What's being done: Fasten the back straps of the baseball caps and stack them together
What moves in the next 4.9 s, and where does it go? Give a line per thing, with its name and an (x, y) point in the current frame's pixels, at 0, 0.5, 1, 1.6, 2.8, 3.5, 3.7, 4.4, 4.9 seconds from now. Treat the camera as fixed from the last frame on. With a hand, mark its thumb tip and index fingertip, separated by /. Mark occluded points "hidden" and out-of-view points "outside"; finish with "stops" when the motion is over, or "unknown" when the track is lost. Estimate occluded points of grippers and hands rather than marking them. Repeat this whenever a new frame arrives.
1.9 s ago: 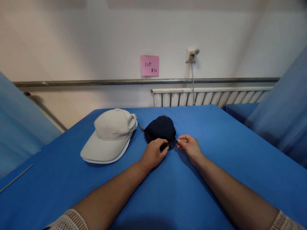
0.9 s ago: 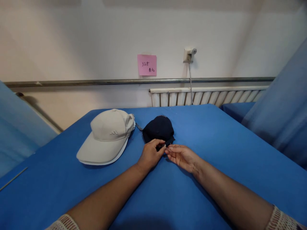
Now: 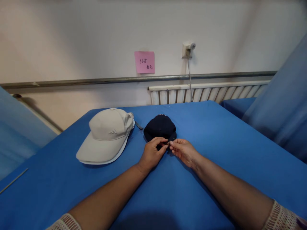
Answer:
left hand: (167, 146)/(168, 141) (167, 146)/(170, 143) (167, 147)/(167, 136) (167, 146)/(168, 138) (166, 147)/(167, 135) (167, 147)/(167, 142) (167, 147)/(167, 146) (166, 143)/(165, 143) (167, 146)/(167, 141)
right hand: (169, 142)/(172, 145) (168, 142)/(172, 146) (168, 144)/(172, 145) (168, 143)/(171, 143) (171, 141)/(175, 144) (169, 143)/(174, 144) (171, 141)/(176, 141) (170, 142)/(174, 138) (170, 142)/(174, 138)

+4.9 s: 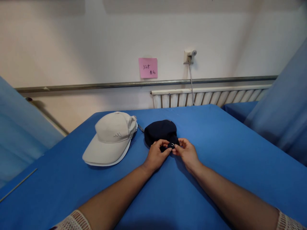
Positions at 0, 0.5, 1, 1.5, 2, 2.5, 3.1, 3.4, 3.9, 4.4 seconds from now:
left hand: (170, 149)/(170, 144) (170, 149)/(172, 147) (169, 147)/(168, 146) (170, 148)/(172, 145) (172, 151)/(173, 145) (170, 149)/(171, 145) (170, 149)/(172, 143) (168, 148)/(172, 143) (168, 148)/(172, 148) (171, 151)/(175, 151)
right hand: (173, 144)/(177, 141) (172, 145)/(176, 142) (171, 146)/(174, 143) (175, 142)/(178, 141) (179, 141)/(182, 140) (177, 144)/(181, 142) (177, 143)/(181, 141) (175, 144)/(179, 144) (175, 143)/(178, 145) (176, 143)/(181, 147)

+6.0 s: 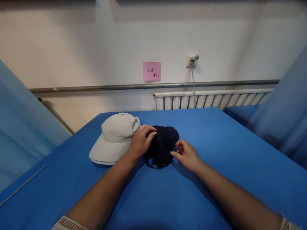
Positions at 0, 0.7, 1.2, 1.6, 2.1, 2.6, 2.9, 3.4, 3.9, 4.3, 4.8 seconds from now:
navy baseball cap: (162, 145) (164, 152) (165, 153) (165, 154) (164, 151) (165, 152) (165, 153) (161, 157) (159, 161) stops
left hand: (155, 132)/(157, 132) (162, 140)/(165, 139) (155, 156)/(154, 155) (152, 160)/(149, 159) (147, 156)/(145, 158) (156, 154)/(154, 152) (156, 154)/(154, 157) (148, 149)/(145, 153) (150, 154)/(151, 147) (154, 153)/(152, 155) (147, 163)/(152, 158)
right hand: (173, 154)/(175, 147) (176, 151)/(176, 148) (178, 149)/(177, 152) (179, 148)/(178, 151) (182, 144)/(182, 147) (179, 148)/(179, 151) (178, 149)/(178, 153) (177, 152)/(177, 155) (181, 146)/(180, 148) (182, 139)/(183, 136) (181, 140)/(181, 138)

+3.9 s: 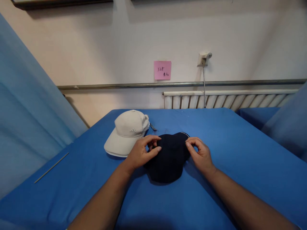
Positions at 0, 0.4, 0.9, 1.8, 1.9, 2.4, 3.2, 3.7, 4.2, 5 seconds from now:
navy baseball cap: (167, 157) (168, 157) (168, 158) (168, 159) (168, 159) (168, 158) (172, 153) (175, 147) (178, 134) (223, 107)
left hand: (160, 148)/(161, 142) (164, 148)/(161, 150) (156, 157)/(161, 153) (153, 158)/(164, 159) (153, 158)/(163, 159) (157, 163)/(161, 165) (155, 135)/(160, 134) (159, 128)/(164, 127) (164, 118)/(169, 117) (182, 140)/(185, 141)
right hand: (189, 144)/(188, 146) (190, 137)/(191, 135) (189, 138)/(189, 137) (189, 140)/(189, 138) (189, 140)/(189, 138) (189, 141)/(188, 138) (192, 138)/(191, 142) (198, 137)/(197, 138) (199, 135)/(200, 136) (233, 119)/(234, 119)

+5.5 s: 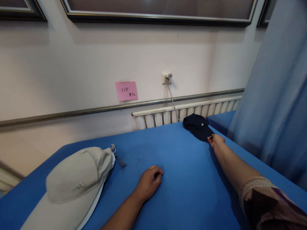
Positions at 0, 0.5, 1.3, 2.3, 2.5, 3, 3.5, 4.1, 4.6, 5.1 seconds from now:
beige baseball cap: (73, 187) (73, 187) (73, 187) (68, 203) (68, 202) (99, 168) (153, 182) (157, 167) (149, 169) (146, 176)
left hand: (160, 176)/(164, 176) (160, 178)/(164, 178) outside (77, 224)/(76, 220) (71, 222)/(72, 221) (76, 205)/(80, 196) (129, 158)/(131, 159) (141, 167)/(139, 158) (128, 179)/(126, 173) (148, 217)/(158, 213)

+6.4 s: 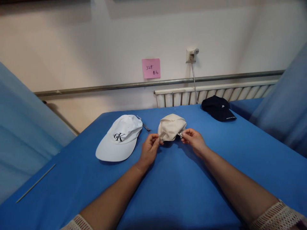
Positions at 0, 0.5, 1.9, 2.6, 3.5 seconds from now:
left hand: (159, 138)/(159, 138) (145, 131)/(145, 132) (169, 148)/(171, 148) (168, 142)/(167, 142) (163, 142)/(163, 143)
right hand: (182, 133)/(184, 134) (182, 134)/(181, 133) (179, 143)/(179, 138) (175, 147)/(173, 142) (178, 140)/(176, 136)

